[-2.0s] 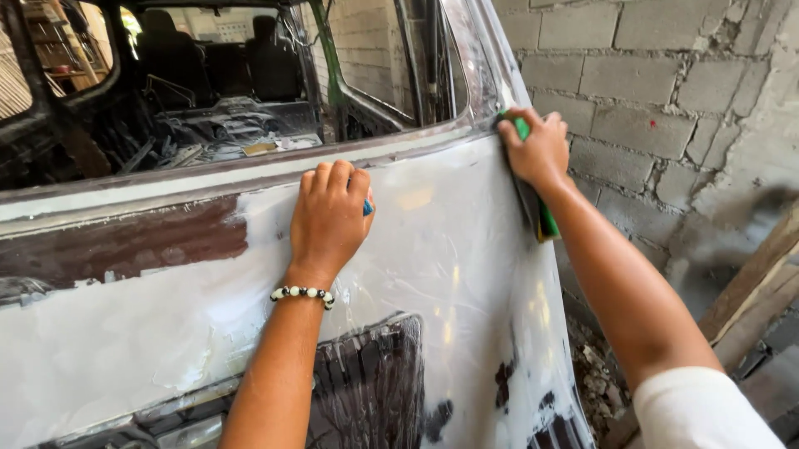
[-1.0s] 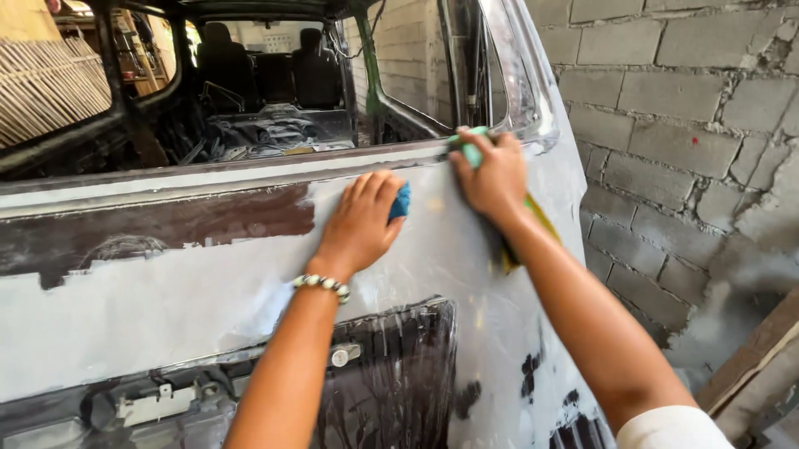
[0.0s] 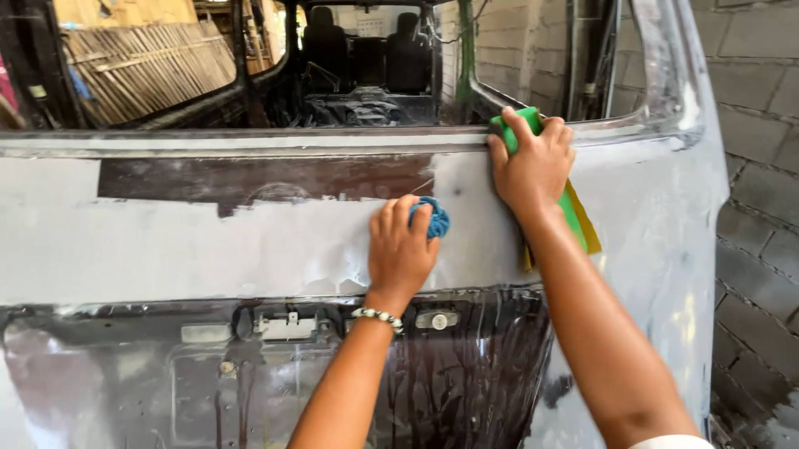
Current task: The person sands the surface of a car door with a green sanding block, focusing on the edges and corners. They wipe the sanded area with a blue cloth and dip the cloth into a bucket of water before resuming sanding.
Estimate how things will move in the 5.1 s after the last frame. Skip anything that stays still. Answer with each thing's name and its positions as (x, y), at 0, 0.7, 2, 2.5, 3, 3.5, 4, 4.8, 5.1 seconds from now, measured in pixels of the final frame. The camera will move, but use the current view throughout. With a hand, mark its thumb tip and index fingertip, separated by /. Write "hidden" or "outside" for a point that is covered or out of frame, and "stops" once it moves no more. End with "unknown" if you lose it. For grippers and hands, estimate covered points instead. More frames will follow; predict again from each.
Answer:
green sanding block with sandpaper: (546, 187) (495, 180) (516, 177) (504, 199) (504, 191) (502, 231) (521, 226) (554, 214) (542, 203)
left hand: (435, 234)/(427, 206) (428, 234)/(418, 209) (430, 238)/(421, 215) (429, 236)/(421, 215) (428, 238)/(421, 216) (426, 237)/(419, 213) (428, 238)/(433, 203) (431, 236)/(452, 203) (432, 242)/(443, 218)
right hand: (476, 148)/(486, 118) (437, 145)/(444, 114) (442, 170)/(442, 138) (442, 181)/(446, 148) (442, 171)/(451, 138) (449, 196)/(458, 162) (463, 206)/(471, 174) (495, 178)/(510, 149) (478, 173)/(489, 142)

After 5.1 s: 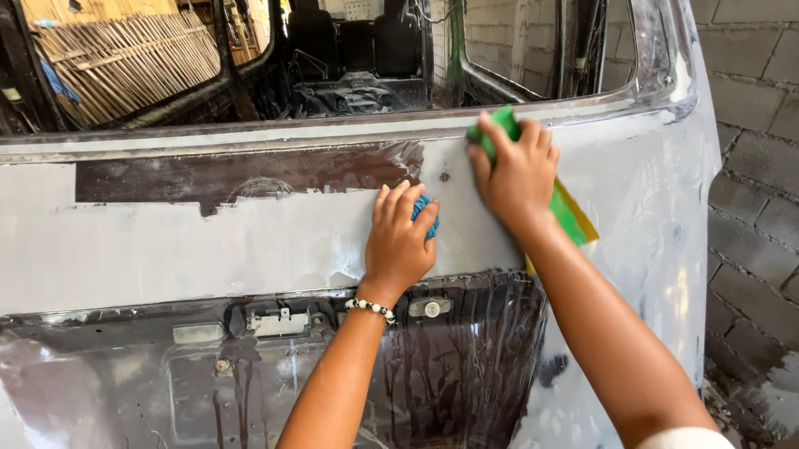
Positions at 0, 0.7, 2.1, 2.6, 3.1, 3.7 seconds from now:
green sanding block with sandpaper: (534, 185) (511, 201) outside outside outside outside
blue cloth: (424, 216) (422, 215) (552, 351) outside outside hidden
left hand: (425, 229)/(435, 204) (423, 225)/(424, 203) (554, 361)/(570, 342) outside outside outside
right hand: (469, 157)/(478, 125) (455, 174)/(457, 145) outside outside outside outside

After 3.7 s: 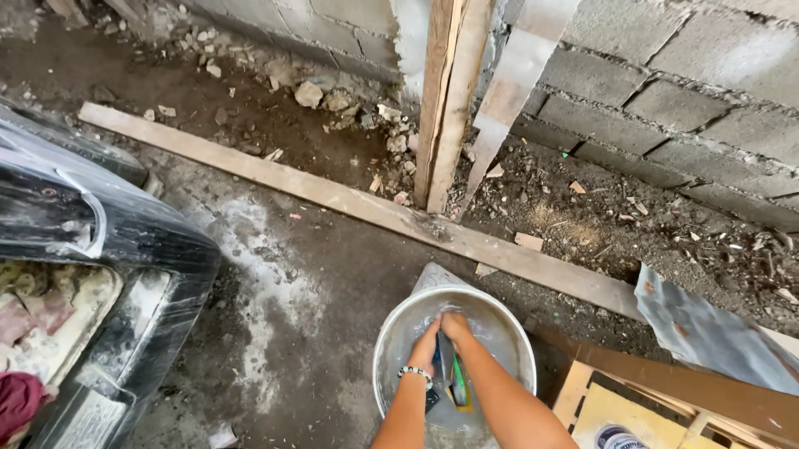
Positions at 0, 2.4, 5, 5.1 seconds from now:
green sanding block with sandpaper: (452, 369) (428, 372) (265, 346) (128, 408)
blue cloth: hidden (408, 337) (106, 442) outside
left hand: (437, 316)/(447, 324) (429, 344)/(426, 340) outside/(110, 432) outside
right hand: (442, 313)/(438, 320) (491, 431)/(444, 388) (275, 374)/(265, 340) (116, 423)/(101, 368)

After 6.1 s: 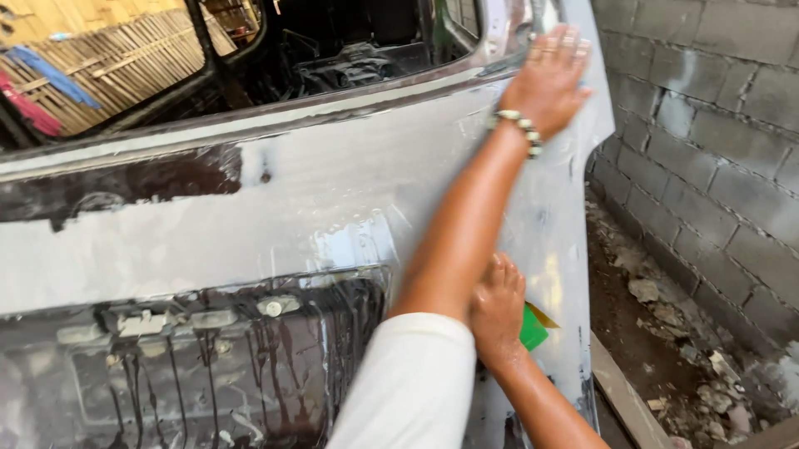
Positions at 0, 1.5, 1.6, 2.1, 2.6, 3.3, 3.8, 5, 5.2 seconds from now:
green sanding block with sandpaper: (522, 322) (506, 338) (510, 335) (503, 343) (500, 349) (518, 370) (512, 385) (553, 440) outside
blue cloth: hidden (551, 92) (586, 106) (506, 145) (319, 192) (305, 212) (295, 226) (500, 319) (533, 333)
left hand: (589, 88)/(585, 42) (562, 104)/(550, 76) (593, 111)/(580, 100) (504, 166)/(508, 130) (335, 212)/(312, 172) (578, 211)/(578, 175) (301, 244)/(286, 204) (545, 376)/(565, 346) (510, 355)/(526, 326)
right hand: (467, 286)/(470, 263) (472, 340)/(496, 301) (473, 342)/(497, 302) (470, 344)/(494, 306) (471, 344)/(493, 309) (495, 361)/(520, 326) (489, 371)/(518, 337) (561, 406)/(584, 384) (554, 422)/(580, 399)

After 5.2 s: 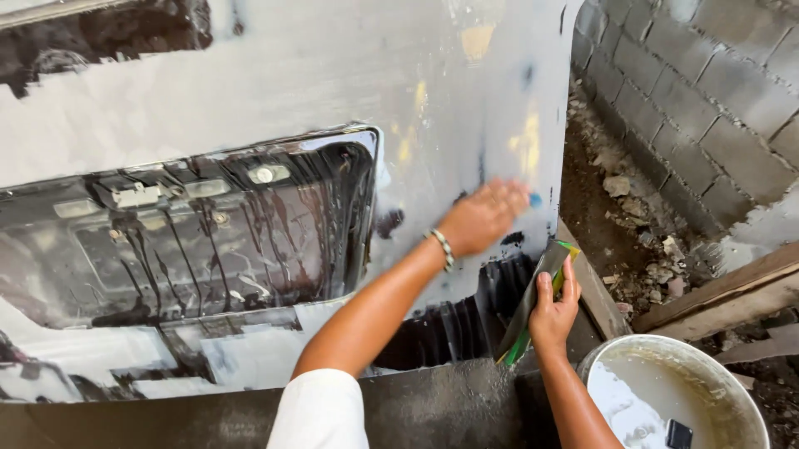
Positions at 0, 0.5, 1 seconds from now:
green sanding block with sandpaper: (536, 303) (503, 339) (506, 374)
blue cloth: (532, 200) (449, 208) (463, 312)
left hand: (509, 220)/(526, 193) (439, 237)/(444, 201) (462, 338)/(460, 305)
right hand: (544, 274)/(567, 255) (504, 312)/(529, 288) (508, 342)/(524, 319)

